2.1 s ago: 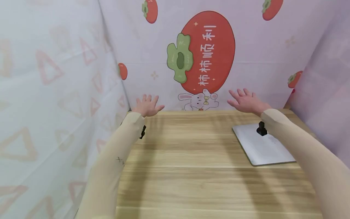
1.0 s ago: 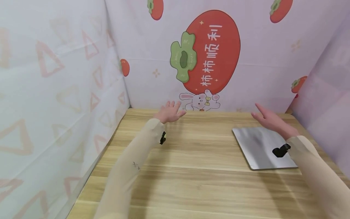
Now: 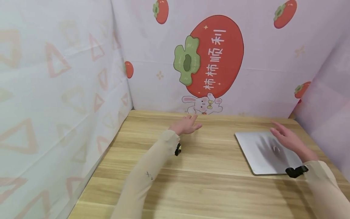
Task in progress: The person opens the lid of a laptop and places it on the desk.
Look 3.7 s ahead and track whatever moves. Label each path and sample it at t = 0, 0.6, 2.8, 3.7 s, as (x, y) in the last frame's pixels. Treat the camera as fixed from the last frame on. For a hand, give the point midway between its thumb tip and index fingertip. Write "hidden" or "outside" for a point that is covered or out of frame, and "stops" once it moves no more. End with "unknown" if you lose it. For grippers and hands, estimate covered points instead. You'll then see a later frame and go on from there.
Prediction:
left hand: (200, 121) (210, 126) (240, 140) (241, 145)
right hand: (274, 126) (282, 129) (305, 144) (306, 148)

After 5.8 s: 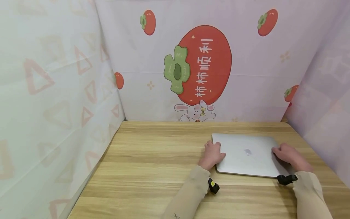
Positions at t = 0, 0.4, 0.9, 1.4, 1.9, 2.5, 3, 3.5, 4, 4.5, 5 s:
silver laptop: (248, 155) (245, 154) (240, 153) (236, 152) (234, 152) (231, 151) (224, 150) (219, 149) (216, 150) (212, 149) (208, 151)
left hand: (223, 151) (222, 150) (219, 149) (215, 147) (214, 147) (211, 146) (205, 145) (201, 144) (198, 145) (194, 145) (190, 146)

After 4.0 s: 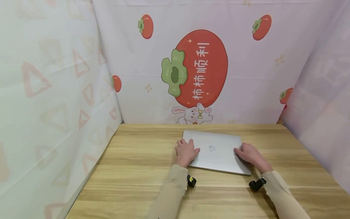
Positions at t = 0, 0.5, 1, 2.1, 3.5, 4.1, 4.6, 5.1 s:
silver laptop: (213, 151) (209, 151) (206, 152) (199, 155) (195, 155) stops
left hand: (195, 147) (191, 147) (188, 148) (181, 150) (177, 154) (175, 156) (172, 164) (170, 167)
right hand: (240, 153) (236, 151) (232, 152) (226, 151) (220, 153) (218, 157) (211, 166) (201, 168)

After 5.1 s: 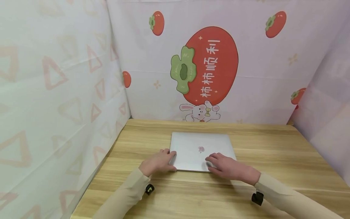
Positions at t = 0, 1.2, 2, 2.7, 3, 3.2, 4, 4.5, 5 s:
right hand: (208, 165) (196, 170) (197, 169) (197, 167) (197, 167) (197, 167) (198, 162) (198, 159) (200, 159)

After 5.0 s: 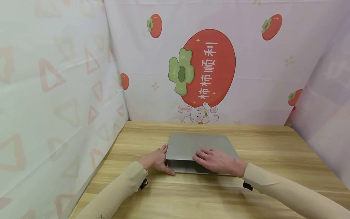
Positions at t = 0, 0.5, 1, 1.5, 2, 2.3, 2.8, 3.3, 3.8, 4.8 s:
silver laptop: (201, 153) (202, 152) (202, 152) (202, 151) (201, 152) (201, 152) (201, 150) (201, 148) (201, 147) (201, 143)
right hand: (198, 160) (198, 157) (199, 153) (198, 149) (199, 142) (199, 138) (200, 135) (201, 129) (204, 124) (207, 115)

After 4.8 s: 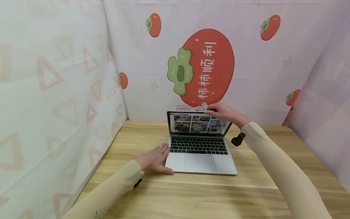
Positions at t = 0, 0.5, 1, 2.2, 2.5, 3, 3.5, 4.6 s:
right hand: (206, 115) (205, 111) (205, 108) (209, 104) (209, 103) (210, 103) (213, 103) (221, 103)

